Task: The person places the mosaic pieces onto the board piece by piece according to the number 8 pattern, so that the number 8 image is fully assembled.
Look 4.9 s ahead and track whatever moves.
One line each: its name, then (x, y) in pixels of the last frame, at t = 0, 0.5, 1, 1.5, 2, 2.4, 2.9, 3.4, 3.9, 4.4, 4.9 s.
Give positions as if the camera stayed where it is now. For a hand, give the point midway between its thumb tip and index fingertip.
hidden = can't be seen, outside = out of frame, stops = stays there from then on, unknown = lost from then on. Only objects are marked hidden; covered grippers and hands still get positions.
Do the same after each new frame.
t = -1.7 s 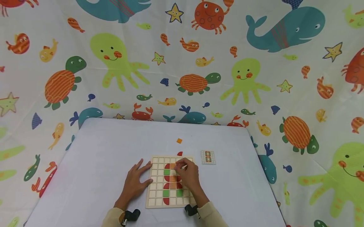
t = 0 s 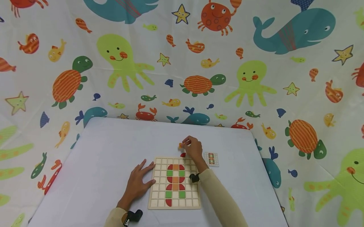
orange square mosaic tile: (181, 146) (181, 156) (178, 179) (178, 199) (175, 200) stops
right hand: (179, 144) (180, 156) (177, 178) (176, 198) (173, 199) (172, 199) (172, 198) (172, 202) (173, 201) (172, 199) (173, 202)

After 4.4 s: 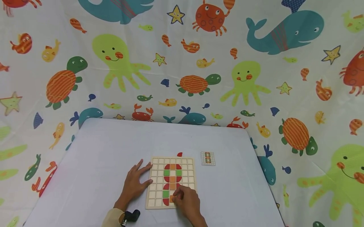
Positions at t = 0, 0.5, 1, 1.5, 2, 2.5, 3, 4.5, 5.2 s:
red quarter-circle mosaic tile: (180, 154) (180, 154) (180, 154) (180, 154) (180, 154) (180, 154) (180, 155) (182, 169) (181, 200)
right hand: (169, 198) (170, 201) (170, 203) (173, 183) (178, 155) (178, 155) (179, 153) (181, 168) (180, 199)

